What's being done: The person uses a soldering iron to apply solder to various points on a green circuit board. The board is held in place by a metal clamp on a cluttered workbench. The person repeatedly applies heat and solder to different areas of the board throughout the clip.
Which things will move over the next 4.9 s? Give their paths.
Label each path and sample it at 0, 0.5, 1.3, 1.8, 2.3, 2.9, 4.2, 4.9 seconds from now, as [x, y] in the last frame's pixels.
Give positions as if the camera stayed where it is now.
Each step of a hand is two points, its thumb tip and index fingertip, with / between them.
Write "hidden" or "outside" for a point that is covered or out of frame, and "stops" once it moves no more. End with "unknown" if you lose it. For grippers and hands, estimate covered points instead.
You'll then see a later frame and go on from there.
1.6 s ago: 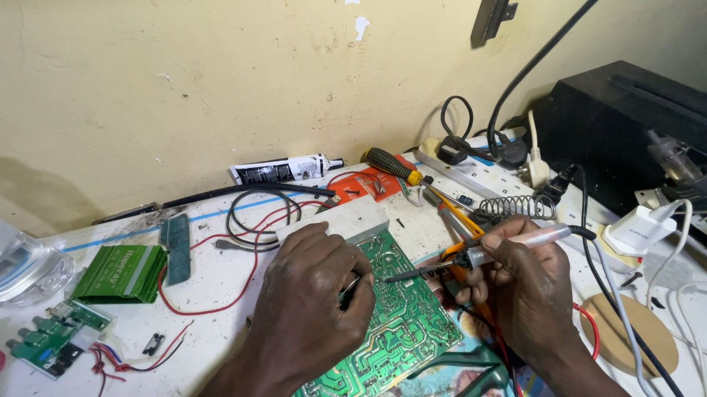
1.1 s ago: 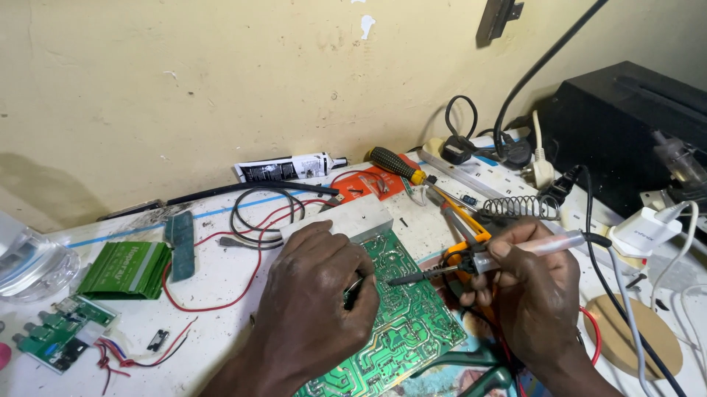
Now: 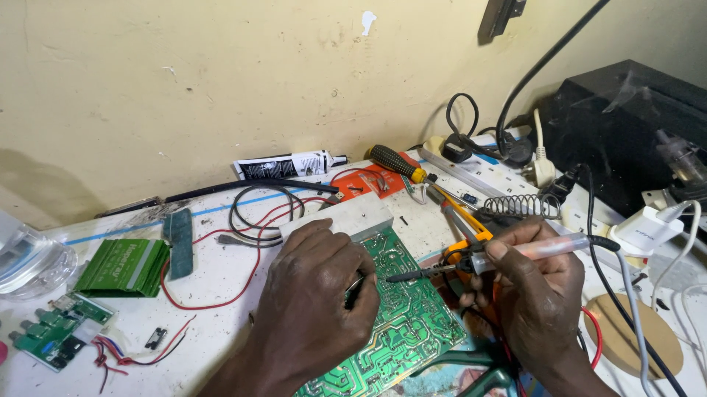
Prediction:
soldering iron with translucent handle: [486, 261] [486, 262] [486, 263] [494, 258] [486, 266] [484, 266] [485, 268] [515, 245]
left hand: [372, 272]/[368, 281] [372, 273]/[368, 281] [370, 272]/[367, 282] [370, 269]/[368, 279] [369, 275]/[367, 283] [368, 275]/[367, 283] [368, 268]/[365, 277] [361, 268]/[373, 267]
right hand: [493, 242]/[500, 252] [491, 241]/[499, 255] [490, 243]/[497, 258] [502, 240]/[510, 251] [492, 246]/[497, 258] [492, 246]/[496, 261] [489, 252]/[494, 264] [534, 235]/[529, 237]

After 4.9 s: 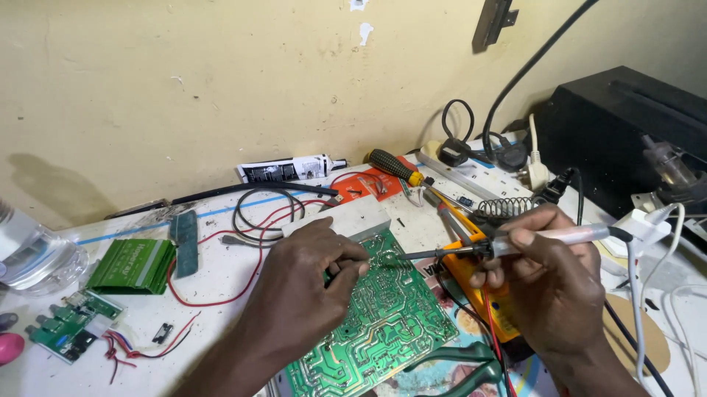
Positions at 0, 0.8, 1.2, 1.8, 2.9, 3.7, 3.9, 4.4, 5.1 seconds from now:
soldering iron with translucent handle: [505, 246] [478, 266] [580, 200] outside [431, 320] [442, 278] [455, 260] [493, 285] [498, 295]
green circuit board with metal heatsink: [370, 303] [370, 303] [370, 303] [370, 303] [370, 303] [360, 307] [345, 292] [351, 289] [351, 289]
thin solder wire: [381, 259] [411, 286] [327, 352] outside hidden hidden hidden hidden hidden
left hand: [359, 268]/[371, 266] [397, 294]/[396, 300] outside outside [379, 375]/[385, 377] [366, 363]/[365, 366] [360, 338]/[365, 334] [351, 322]/[374, 313] [341, 325]/[378, 317]
right hand: [523, 236]/[518, 238] [426, 284]/[437, 247] [654, 234]/[568, 161] outside [415, 360]/[400, 314] [430, 352]/[419, 291] [444, 308]/[434, 252] [516, 273]/[501, 269] [517, 287]/[500, 283]

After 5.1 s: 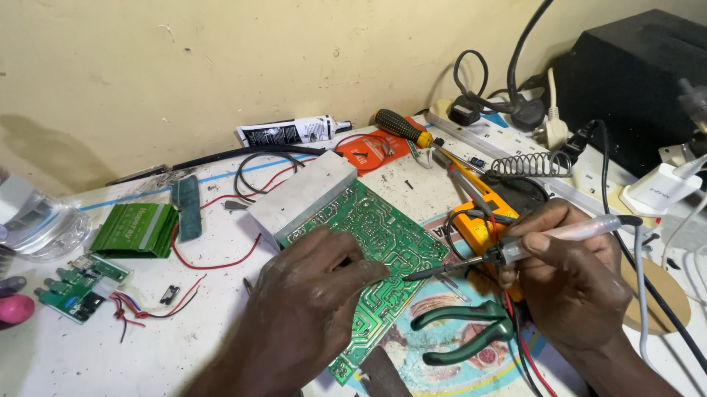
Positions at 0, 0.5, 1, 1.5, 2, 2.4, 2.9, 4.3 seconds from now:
left hand: [352, 281]/[389, 272] [359, 279]/[389, 275] [360, 277]/[388, 277] [363, 275]/[386, 274] [363, 274]/[387, 274] [358, 276]/[388, 270] [364, 275]/[387, 274] [365, 274]/[387, 272]

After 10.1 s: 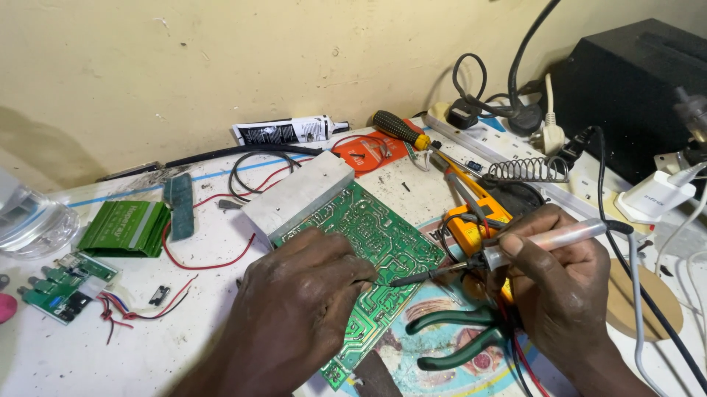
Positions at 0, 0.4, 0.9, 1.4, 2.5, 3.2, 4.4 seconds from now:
thin solder wire: [379, 285] [382, 290] [376, 296] [374, 295] [374, 294] [373, 297] [364, 298]
left hand: [356, 280]/[375, 280] [370, 282]/[381, 285] [350, 287]/[372, 293] [349, 287]/[371, 294] [351, 286]/[373, 285] [352, 286]/[369, 292] [340, 288]/[367, 292]
right hand: [509, 238]/[515, 243] [524, 242]/[521, 244] [516, 245]/[517, 248] [510, 249]/[512, 247] [507, 249]/[508, 248] [507, 246]/[509, 246] [500, 247]/[505, 247]

